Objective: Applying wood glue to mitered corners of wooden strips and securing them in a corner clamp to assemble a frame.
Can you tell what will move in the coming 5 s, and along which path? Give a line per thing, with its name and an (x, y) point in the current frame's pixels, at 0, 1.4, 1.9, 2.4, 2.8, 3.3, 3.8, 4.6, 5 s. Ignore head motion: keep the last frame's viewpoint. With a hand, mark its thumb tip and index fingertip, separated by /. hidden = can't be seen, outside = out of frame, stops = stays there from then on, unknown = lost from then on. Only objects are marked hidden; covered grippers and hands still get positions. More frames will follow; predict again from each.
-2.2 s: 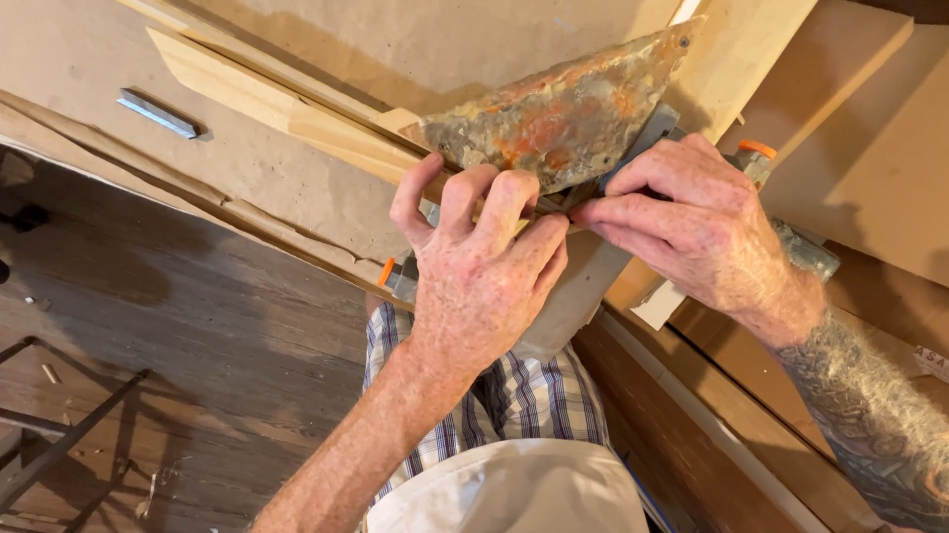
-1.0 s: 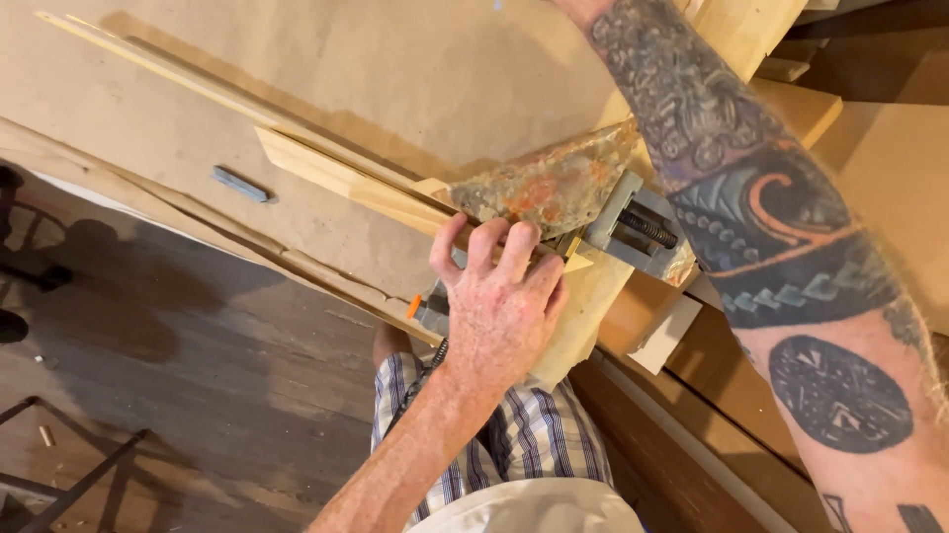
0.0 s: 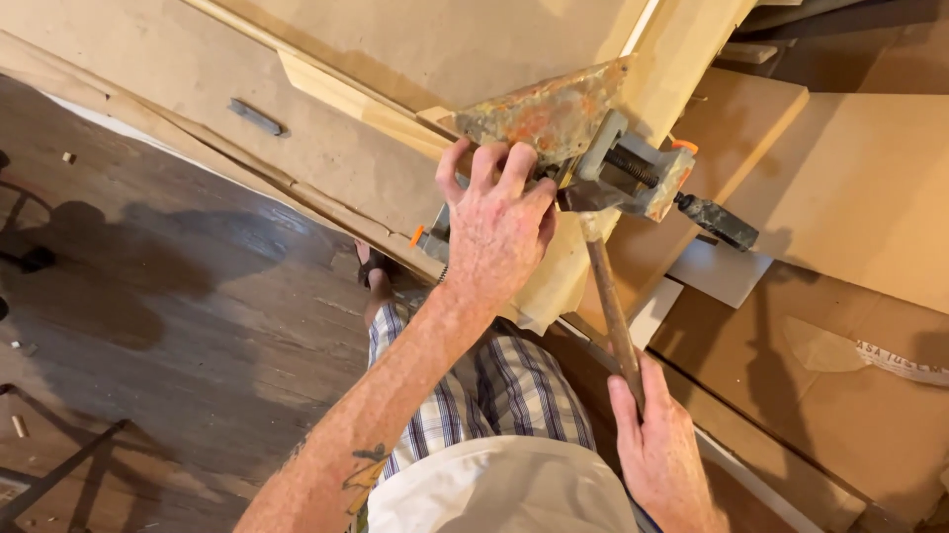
wooden-handled hammer: (611, 303) (694, 330) (757, 350) (630, 307) (642, 297) (607, 296) (768, 317) (628, 296) (606, 283)
left hand: (540, 201)/(537, 201) (545, 214)/(558, 142) (553, 232)/(570, 114) (536, 221)/(555, 97) stops
right hand: (620, 383)/(611, 351) (684, 431)/(670, 387) (714, 471)/(698, 446) (625, 421)/(612, 398) (617, 408)/(609, 388) (617, 395)/(609, 377) (662, 422)/(648, 405) (620, 388)/(616, 389) (626, 379)/(624, 387)

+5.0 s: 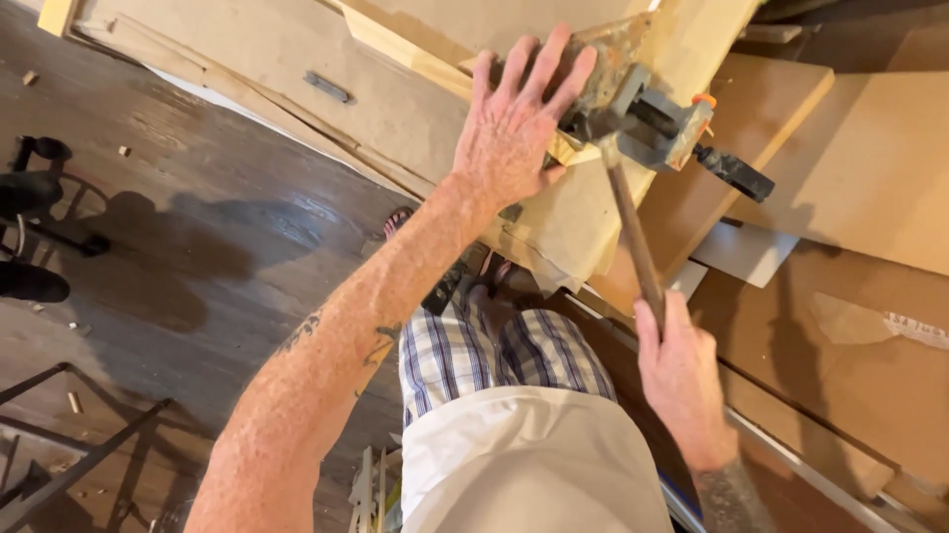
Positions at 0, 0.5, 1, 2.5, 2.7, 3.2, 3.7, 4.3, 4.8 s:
wooden-handled hammer: (630, 230) (741, 254) outside outside stops
gray corner clamp with black screw handles: (630, 121) (630, 121) (630, 121) (572, 135) (568, 133) (562, 134) (573, 133) (574, 135) (574, 126)
left hand: (565, 171)/(586, 55) (577, 208)/(591, 125) (572, 220)/(578, 204) (479, 248)/(459, 282) (464, 257)/(453, 279) (463, 262)/(455, 284) (489, 261)/(454, 255) (601, 80)/(647, 13) (604, 78)/(642, 15)
right hand: (649, 314)/(648, 324) (739, 351)/(708, 348) outside (676, 180)/(690, 193) (675, 176)/(688, 185) (680, 169)/(698, 172) (691, 192)/(718, 158) (431, 250)/(420, 274) (414, 239)/(431, 269)

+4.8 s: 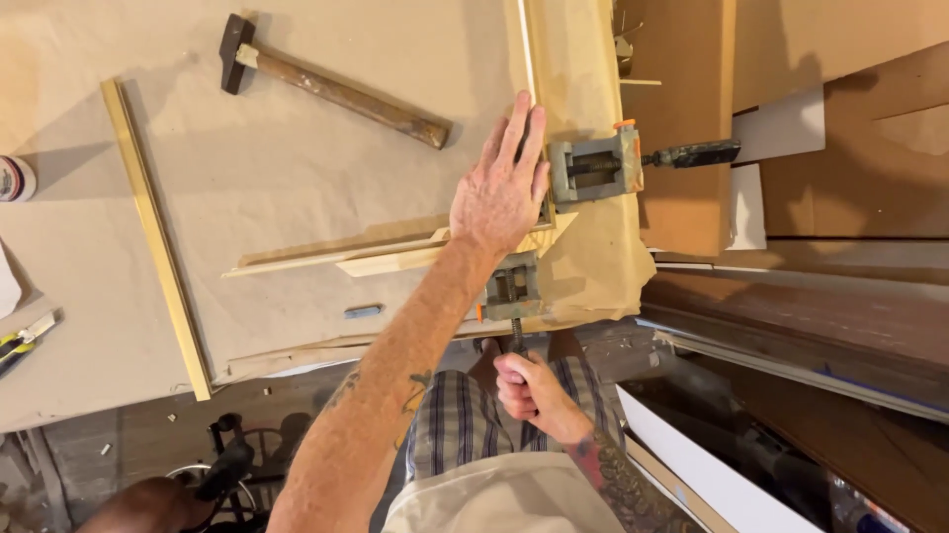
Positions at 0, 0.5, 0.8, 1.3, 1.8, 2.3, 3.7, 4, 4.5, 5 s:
paint-stained triangular plate: (526, 185) (526, 185) (526, 185) (526, 185) (526, 185) (526, 185) (526, 185) (526, 185) (531, 166) (534, 167)
gray corner clamp with black screw handles: (552, 200) (551, 201) (544, 199) (544, 188) (553, 193) (568, 202) (568, 206) (568, 193) (569, 182) (574, 188)
left hand: (547, 163)/(540, 109) (551, 166)/(540, 109) (546, 163)/(538, 107) (544, 162)/(539, 107) (551, 161)/(547, 104) (547, 324)/(508, 314) (541, 361)/(521, 353) (562, 220)/(496, 190) (548, 209)/(510, 158) (548, 207)/(515, 161)
right hand: (499, 363)/(526, 378) (551, 364)/(499, 386) (508, 398)/(530, 385) (507, 405)/(536, 378) (522, 407)/(544, 375) (721, 124)/(714, 129) (735, 121)/(718, 144) (725, 152)/(732, 127) (723, 138)/(727, 99) (726, 117)/(726, 155)

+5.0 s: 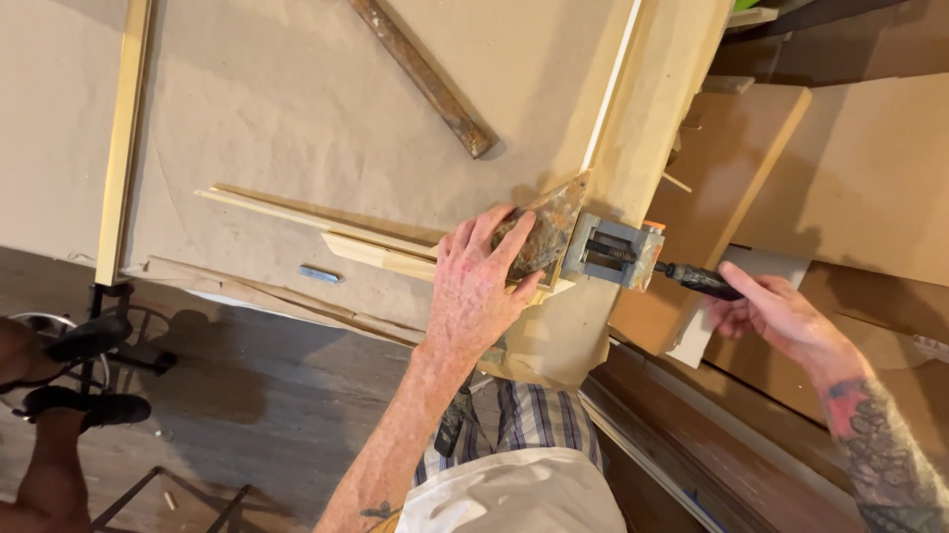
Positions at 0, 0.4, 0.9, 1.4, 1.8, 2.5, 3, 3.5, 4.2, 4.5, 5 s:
paint-stained triangular plate: (543, 228) (546, 226) (524, 202) (472, 185) (478, 171) (465, 194) stops
L-shaped gold frame section: (378, 238) (378, 238) (378, 238) (378, 238) (378, 238) (458, 263) hidden outside outside outside outside
gray corner clamp with black screw handles: (566, 259) (564, 259) (550, 261) (539, 255) stops
left hand: (537, 273)/(529, 218) (536, 270)/(526, 216) (533, 251)/(507, 184) (470, 235)/(461, 176) (481, 238)/(469, 188) (479, 292)/(459, 253) unknown
right hand: (725, 266)/(708, 295) (704, 299)/(722, 280) (733, 272)/(715, 274) (708, 302)/(713, 275) (751, 233)/(751, 205) (640, 32)/(632, 32) unknown

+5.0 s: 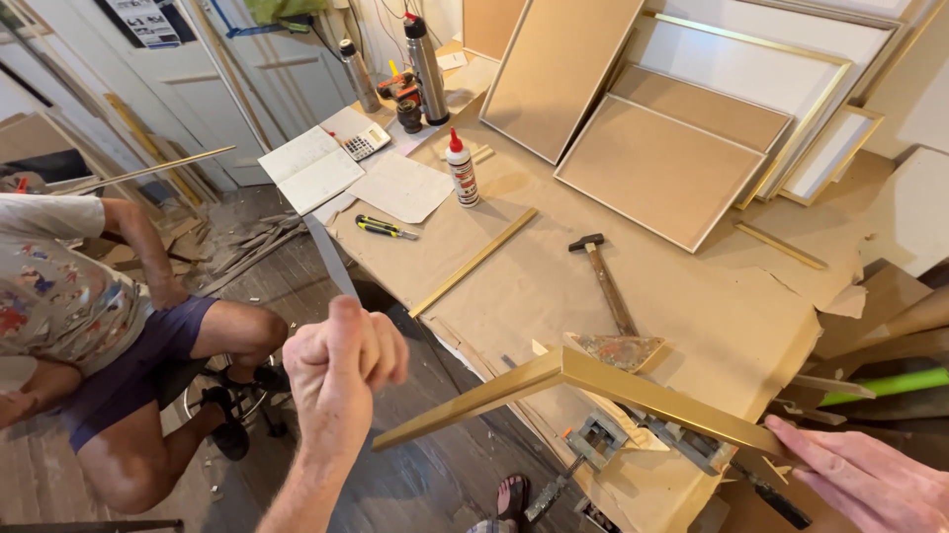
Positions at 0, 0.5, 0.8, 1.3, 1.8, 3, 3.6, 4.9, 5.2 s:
L-shaped gold frame section: (571, 366) (567, 376) (569, 369) (565, 388) (563, 383) (541, 416) (566, 388) (471, 438) (178, 311)
left hand: (365, 312)/(382, 378) (355, 361)/(361, 398) (501, 419)/(500, 351) (558, 409)/(542, 377) (403, 345)/(426, 392) (460, 356)/(475, 341) (498, 429)/(481, 393) outside/(227, 526) (59, 488)/(74, 501)
right hand: (801, 481)/(776, 420) (797, 482)/(771, 420) (798, 489)/(760, 424) (790, 504)/(757, 436) (782, 502)/(756, 432) (775, 510)/(744, 448) (781, 515)/(743, 439) (728, 436)/(666, 393) (501, 356)/(457, 300)

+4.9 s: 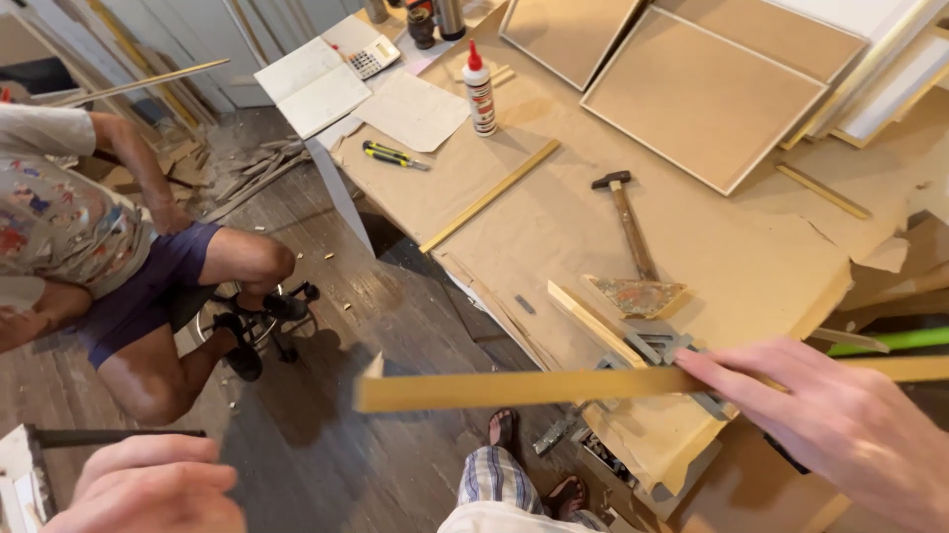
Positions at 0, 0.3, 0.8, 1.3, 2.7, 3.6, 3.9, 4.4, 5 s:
L-shaped gold frame section: (474, 391) (169, 244) (164, 182) (319, 223) (498, 220) (511, 209) stops
short pale mitered wood piece: (605, 335) (605, 335) (605, 335) (605, 335) (605, 335) (605, 335) (605, 335) (596, 335) (567, 336)
yellow and black utility knife: (391, 155) (391, 155) (391, 155) (391, 155) (391, 155) (387, 160) (421, 255) (646, 491) (665, 426)
left hand: (188, 506)/(220, 471) (41, 426)/(59, 441) outside (252, 292)/(240, 263) (455, 307)/(450, 295) (388, 165)/(394, 153) (443, 250)/(460, 238) (622, 367)/(657, 361) (603, 372)/(629, 357)
right hand: (750, 405)/(690, 358) (515, 314)/(467, 249) outside (280, 335)/(293, 300) (471, 230)/(491, 224) (443, 234)/(454, 225) (459, 231)/(464, 211) (637, 427)/(657, 428) (662, 386)/(675, 376)

